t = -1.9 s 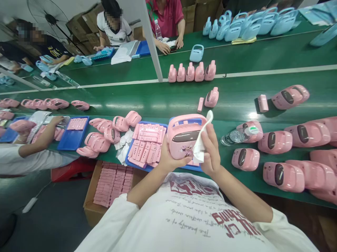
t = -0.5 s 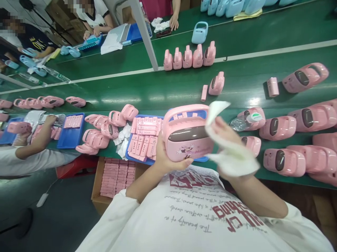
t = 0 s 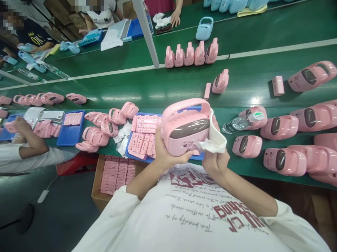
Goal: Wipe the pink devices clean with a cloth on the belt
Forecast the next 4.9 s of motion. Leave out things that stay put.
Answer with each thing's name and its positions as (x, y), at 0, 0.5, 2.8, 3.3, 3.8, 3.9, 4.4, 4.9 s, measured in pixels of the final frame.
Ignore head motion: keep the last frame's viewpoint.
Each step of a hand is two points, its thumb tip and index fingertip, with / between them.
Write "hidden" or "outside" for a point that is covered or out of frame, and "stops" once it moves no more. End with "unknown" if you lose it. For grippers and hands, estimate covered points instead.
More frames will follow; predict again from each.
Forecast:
white cloth: (215, 137) (221, 125) (207, 124) (206, 121) (197, 121) (198, 124) (196, 128) (201, 135)
pink speaker with handle: (186, 129) (196, 139) (185, 122) (184, 125) (182, 123) (182, 123) (186, 141) (186, 141)
left hand: (191, 155)/(167, 122) (188, 166)/(187, 135) (180, 128)/(181, 119) (168, 117)/(175, 111) (172, 120)/(176, 112) (171, 123)/(177, 113) (176, 130)/(180, 130) (178, 136)/(174, 137)
right hand: (207, 148)/(213, 125) (219, 130)/(205, 113) (207, 114)/(198, 111) (200, 122)/(191, 118) (187, 135)/(198, 116) (193, 131)/(205, 112) (185, 122)/(184, 123) (193, 129)/(199, 133)

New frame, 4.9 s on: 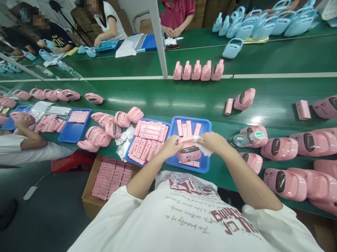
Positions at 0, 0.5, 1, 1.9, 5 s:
white cloth: (203, 146) (253, 135) (255, 138) (256, 137) (194, 136)
pink speaker with handle: (189, 151) (174, 88) (192, 105) stops
small pink microphone: (180, 127) (180, 127) (179, 125) (164, 99) (183, 107)
left hand: (181, 145)/(177, 146) (173, 103)/(173, 104) (180, 125)/(176, 117) (168, 104)/(164, 102) (170, 131)/(201, 136)
right hand: (196, 140)/(202, 145) (251, 137)/(255, 126) (245, 139)/(253, 131) (249, 138)/(261, 129) (193, 163)/(186, 148)

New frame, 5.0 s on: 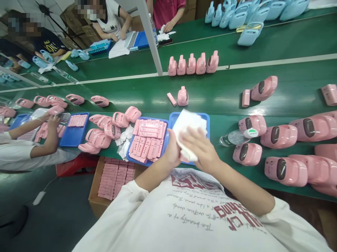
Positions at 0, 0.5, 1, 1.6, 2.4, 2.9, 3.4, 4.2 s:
white cloth: (189, 129) (191, 151) (221, 122) (203, 141) (238, 168) (221, 144) (223, 143) (241, 173)
small pink microphone: hidden (180, 128) (186, 139) (187, 134) (193, 147) (191, 149) (184, 142) (181, 140)
left hand: (166, 126)/(197, 130) (161, 120)/(187, 123) (181, 132)/(193, 130) (190, 136)/(188, 127) (189, 143)/(204, 139) (190, 143)/(199, 144) (181, 129)/(193, 133) (178, 128)/(192, 135)
right hand: (189, 156)/(180, 142) (207, 160)/(191, 154) (229, 125)/(223, 113) (193, 130)/(191, 131) (225, 157)/(220, 145) (218, 130)/(217, 136) (226, 130)/(223, 136) (218, 154)/(229, 160)

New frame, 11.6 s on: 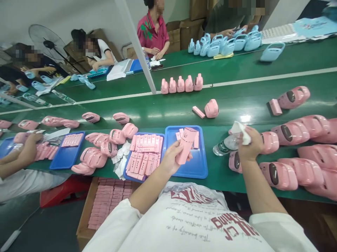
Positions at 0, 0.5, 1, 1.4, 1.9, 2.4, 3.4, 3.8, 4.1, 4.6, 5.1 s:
white cloth: (241, 132) (246, 126) (181, 149) (215, 167) (220, 152) (223, 154) (223, 154) (223, 155) (222, 154) (189, 151) (220, 134)
small pink microphone: (185, 146) (188, 153) (183, 150) (179, 148) (184, 153) (185, 154) (187, 154) (189, 154) (190, 152) (193, 134) (191, 149)
left hand: (184, 145)/(187, 144) (173, 144)/(196, 146) (161, 143)/(187, 136) (154, 144)/(182, 135) (179, 145)/(193, 142) (185, 152)/(194, 140) (185, 149)/(193, 145) (188, 150)/(193, 146) (193, 160)/(191, 145) (176, 138)/(195, 137) (188, 143)/(197, 146)
right hand: (244, 133)/(247, 132) (253, 122)/(244, 127) (187, 166)/(180, 152) (212, 164)/(203, 159) (230, 142)/(229, 140) (233, 143)/(233, 142) (233, 146)/(235, 143) (232, 146)/(233, 143) (231, 144)/(232, 142) (191, 172)/(181, 161) (235, 130)/(227, 127)

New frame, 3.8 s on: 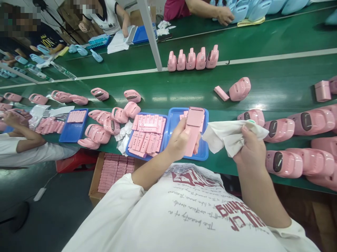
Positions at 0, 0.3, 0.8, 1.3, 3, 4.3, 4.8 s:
white cloth: (229, 137) (228, 135) (193, 129) (232, 112) hidden hidden (256, 107)
small pink microphone: (193, 131) (194, 130) (199, 110) (195, 127) (195, 141) (183, 132) (184, 99)
pink speaker with handle: (251, 117) (251, 117) (251, 117) (251, 117) (251, 117) (251, 117) (236, 92)
left hand: (192, 126)/(197, 124) (197, 137)/(196, 123) (180, 114)/(201, 115) (193, 119)/(202, 125) (192, 121)/(204, 140) (187, 129)/(185, 128) (187, 99)/(184, 98)
right hand: (242, 127)/(243, 125) (241, 125)/(242, 123) (192, 150)/(183, 138) (251, 107)/(241, 105) unknown

